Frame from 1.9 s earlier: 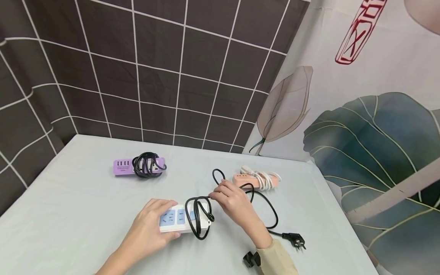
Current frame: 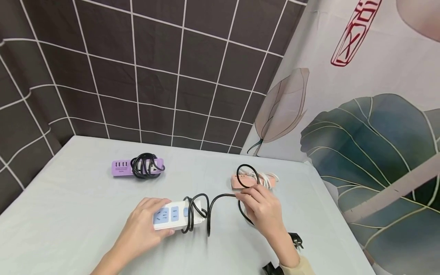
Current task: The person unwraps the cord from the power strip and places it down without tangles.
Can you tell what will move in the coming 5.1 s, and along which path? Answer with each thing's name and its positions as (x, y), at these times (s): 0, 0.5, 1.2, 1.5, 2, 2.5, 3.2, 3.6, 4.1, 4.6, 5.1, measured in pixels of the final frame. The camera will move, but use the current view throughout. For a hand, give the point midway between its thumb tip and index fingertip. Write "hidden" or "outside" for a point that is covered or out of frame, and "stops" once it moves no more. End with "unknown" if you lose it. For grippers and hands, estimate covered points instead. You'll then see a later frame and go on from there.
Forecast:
right hand: (243, 195) (256, 204) (266, 232) (262, 233) (255, 234) (251, 239) (241, 228) (233, 213) (216, 203) (208, 205) (209, 211)

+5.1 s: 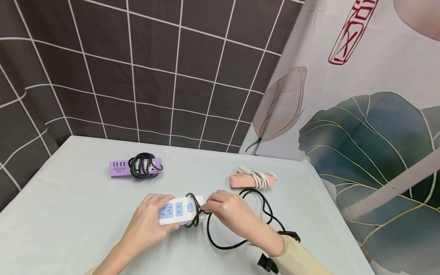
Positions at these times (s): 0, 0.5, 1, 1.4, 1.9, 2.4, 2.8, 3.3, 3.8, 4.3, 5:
left hand: (177, 212) (173, 207) (172, 208) (173, 208) (175, 211) (177, 215) (178, 218) (178, 220) (178, 221) (173, 218) (168, 213)
right hand: (208, 210) (211, 215) (216, 214) (219, 210) (218, 201) (221, 194) (222, 189) (224, 185) (231, 187) (242, 194) (252, 202)

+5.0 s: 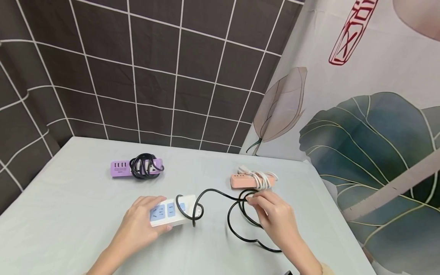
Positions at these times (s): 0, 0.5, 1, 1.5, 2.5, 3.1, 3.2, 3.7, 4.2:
white and blue power strip with black cord: (173, 211) (169, 210) (170, 211) (171, 215) (148, 212) (130, 213) (127, 213) (105, 213) (94, 215)
left hand: (169, 213) (166, 213) (167, 214) (167, 218) (143, 215) (125, 216) (121, 216) (99, 216) (89, 219)
right hand: (253, 202) (260, 201) (262, 190) (260, 176) (272, 185) (268, 201) (266, 204) (254, 220) (245, 227)

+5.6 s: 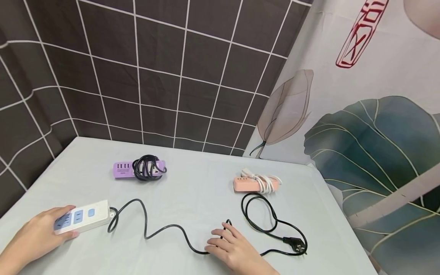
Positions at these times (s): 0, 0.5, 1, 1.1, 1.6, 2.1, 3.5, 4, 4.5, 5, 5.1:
left hand: (75, 221) (76, 221) (83, 217) (85, 214) (98, 197) (111, 179) (129, 170) stops
right hand: (213, 252) (212, 253) (216, 251) (216, 250) (220, 232) (212, 201) (166, 150) (160, 150) (157, 157) (154, 157) (153, 157)

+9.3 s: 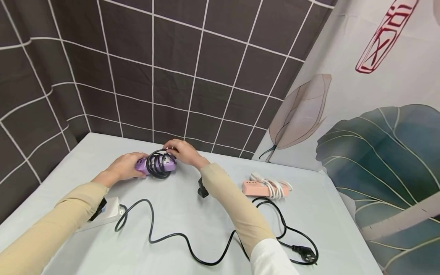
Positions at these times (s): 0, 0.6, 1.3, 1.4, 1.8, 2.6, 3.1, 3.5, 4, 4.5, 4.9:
right hand: (167, 150) (166, 151) (167, 151) (168, 151) (170, 153) (175, 157) (181, 160) (185, 161) (191, 158) (198, 155) (203, 153)

